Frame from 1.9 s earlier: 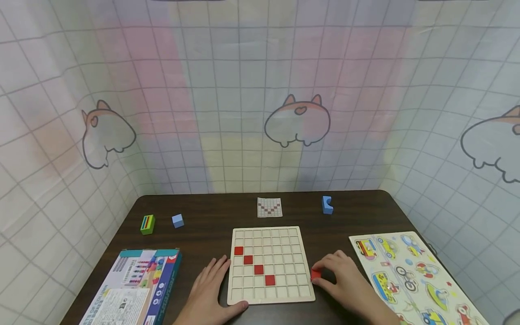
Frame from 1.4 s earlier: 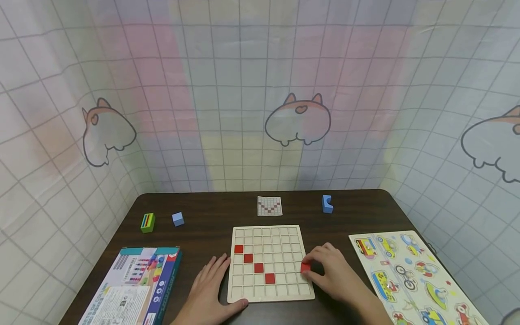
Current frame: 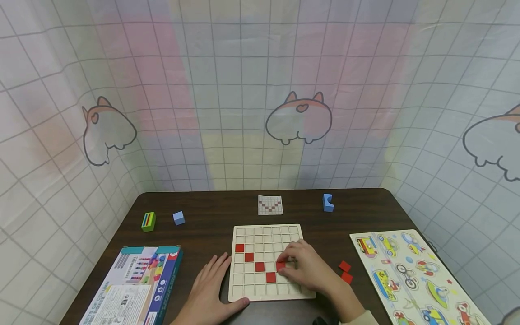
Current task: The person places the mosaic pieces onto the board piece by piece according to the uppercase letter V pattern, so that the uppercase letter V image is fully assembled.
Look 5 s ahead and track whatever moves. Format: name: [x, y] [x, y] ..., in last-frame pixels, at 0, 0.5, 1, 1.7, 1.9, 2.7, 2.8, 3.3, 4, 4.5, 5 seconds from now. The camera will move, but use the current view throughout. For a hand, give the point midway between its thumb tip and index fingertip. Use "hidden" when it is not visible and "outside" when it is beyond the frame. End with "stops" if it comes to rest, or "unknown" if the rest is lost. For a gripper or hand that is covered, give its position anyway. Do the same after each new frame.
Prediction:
red square mosaic tile: [344, 266] [344, 266] [344, 266] [344, 266] [344, 266] [344, 266] [344, 266] [345, 266] [337, 262] [326, 259] [311, 255]
right hand: [277, 263] [276, 262] [287, 259] [312, 254] [320, 253] [336, 258] [337, 259] [336, 260] [329, 257] [317, 255] [303, 251]

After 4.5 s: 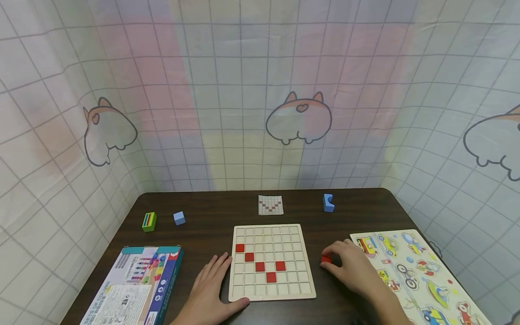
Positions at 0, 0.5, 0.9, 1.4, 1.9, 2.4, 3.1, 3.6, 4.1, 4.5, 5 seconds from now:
red square mosaic tile: [326, 259] [311, 255] [299, 255] [292, 254] stops
right hand: [318, 255] [304, 251] [293, 251] [286, 251] [283, 251] [284, 252] [299, 255] [309, 260] [321, 271] [329, 279] [338, 279]

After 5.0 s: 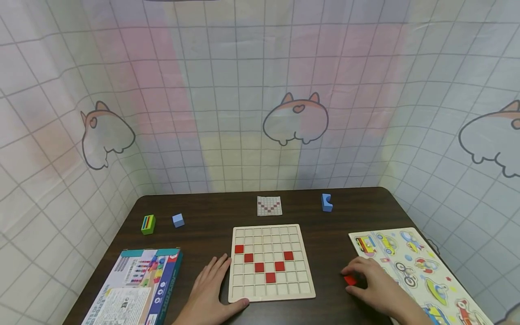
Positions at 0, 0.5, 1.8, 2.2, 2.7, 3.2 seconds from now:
red square mosaic tile: [350, 280] [349, 279] [323, 261] [314, 255] [304, 248] hidden
right hand: [337, 278] [338, 276] [316, 258] [307, 251] [297, 245] unknown

